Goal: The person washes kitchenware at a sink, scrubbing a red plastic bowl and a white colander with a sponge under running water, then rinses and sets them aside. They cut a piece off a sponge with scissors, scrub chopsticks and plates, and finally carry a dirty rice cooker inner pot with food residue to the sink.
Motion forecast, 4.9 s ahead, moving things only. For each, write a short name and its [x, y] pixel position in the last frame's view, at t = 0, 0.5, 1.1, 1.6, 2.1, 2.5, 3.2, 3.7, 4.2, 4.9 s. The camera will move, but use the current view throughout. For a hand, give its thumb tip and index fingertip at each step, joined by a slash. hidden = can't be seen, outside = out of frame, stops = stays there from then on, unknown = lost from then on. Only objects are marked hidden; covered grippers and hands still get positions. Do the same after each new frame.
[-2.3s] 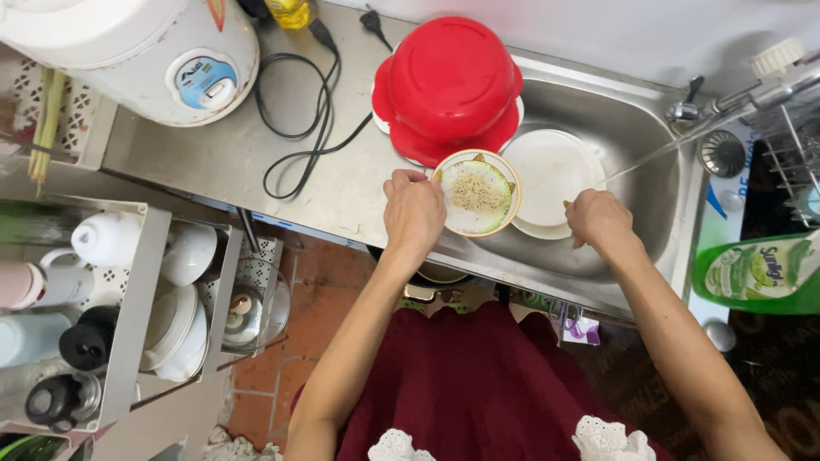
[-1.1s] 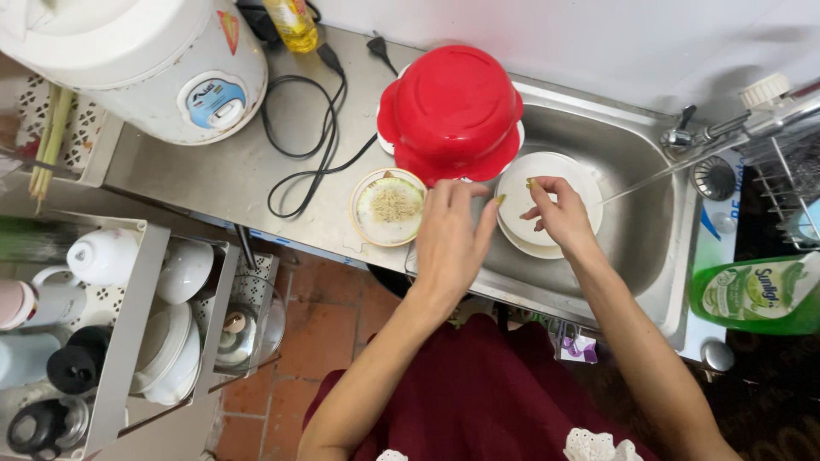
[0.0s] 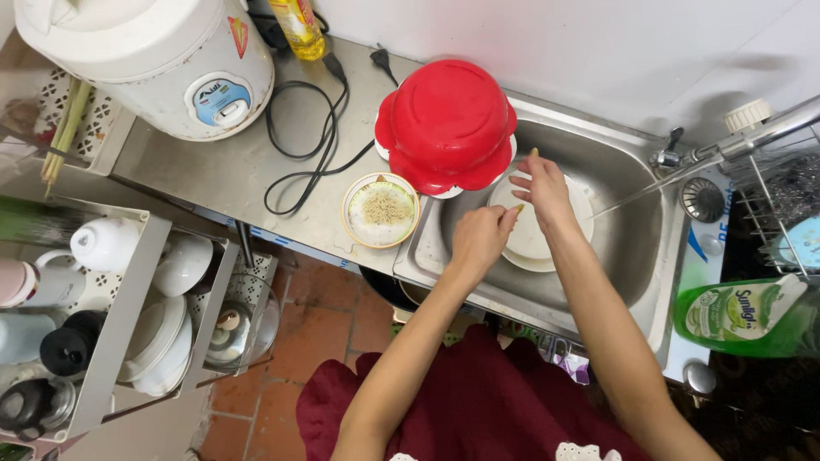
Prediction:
red basin with nested white colander: [446, 125] [446, 125] [446, 125] [446, 125] [440, 124] [474, 54] [345, 149] [217, 330] [271, 382] [278, 392]
cream and black divided pot holding dirty dishes: [397, 292] [397, 292] [397, 292] [397, 292] [397, 292] [397, 292] [397, 292] [397, 292] [427, 275] [426, 272]
left hand: [519, 215]/[512, 222] [589, 207]/[587, 207] [545, 231]/[532, 223] [537, 241]/[522, 233] [425, 232]/[358, 163] [411, 187]/[364, 155] [309, 205]/[303, 178] [214, 421]/[204, 391] [258, 442]/[251, 417] [257, 445]/[255, 420]
right hand: [535, 157]/[526, 162] [594, 247]/[602, 243] [549, 250]/[556, 247] [538, 182]/[543, 181] [507, 125]/[486, 125] [583, 31]/[555, 27] [428, 199]/[389, 181] [382, 327]/[384, 327] [426, 313]/[421, 317] [428, 300]/[420, 299]

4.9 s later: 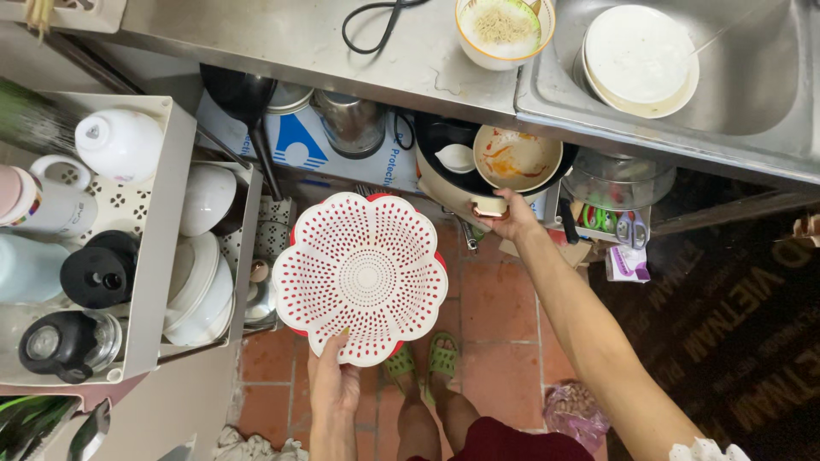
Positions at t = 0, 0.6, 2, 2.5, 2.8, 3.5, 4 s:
red basin with nested white colander: [360, 277] [342, 275] [305, 194] [371, 223] [407, 225] [435, 203] [468, 149]
cream and black divided pot holding dirty dishes: [487, 164] [486, 182] [738, 210] [741, 195] [743, 254] [573, 326] [538, 279]
left hand: [343, 335]/[331, 314] [325, 336]/[313, 314] [286, 270]/[277, 242] [348, 267]/[336, 244] [380, 263]/[374, 243] [410, 231]/[407, 218] [449, 152]/[445, 141]
right hand: [496, 190]/[483, 193] [513, 219]/[502, 220] outside/[796, 373] [814, 386]/[766, 369] [811, 426]/[769, 407] [613, 394]/[606, 387] [566, 337]/[566, 331]

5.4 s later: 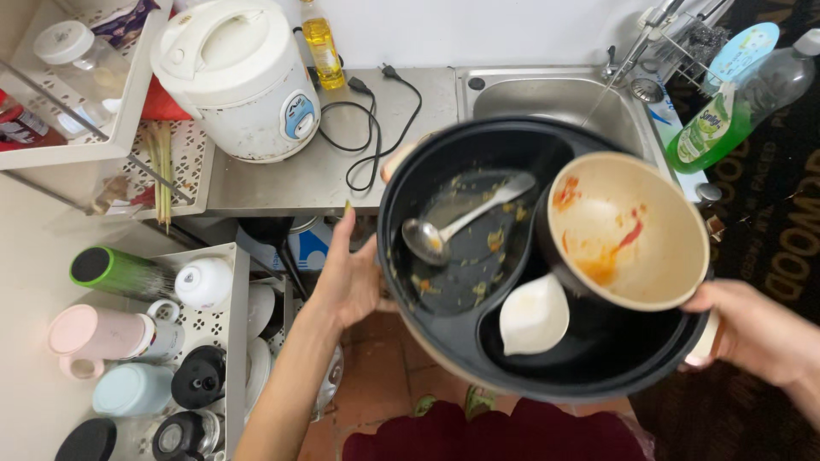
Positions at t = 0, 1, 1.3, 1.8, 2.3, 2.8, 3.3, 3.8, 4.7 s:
small bowl with food scraps: [426, 153] [426, 153] [442, 211] [450, 222] [466, 229] [517, 225] [628, 208] [679, 192] [668, 181]
cream and black divided pot holding dirty dishes: [538, 256] [414, 47] [423, 66] [411, 81] [411, 95] [383, 116] stops
left hand: [345, 211]/[404, 224] [374, 129]/[379, 127] [429, 153]/[428, 152] [440, 188]/[435, 183] [450, 195]/[448, 190] [501, 188]/[502, 185] [622, 178]/[625, 171] [680, 165]/[668, 164] [483, 246]/[490, 248]
right hand: [678, 294]/[660, 309] outside/[518, 7] [528, 10]/[515, 28] [509, 37]/[496, 49] [503, 62]/[492, 70] [535, 81]/[531, 83] [726, 161]/[711, 162] [751, 172]/[741, 170] [551, 254]/[550, 259]

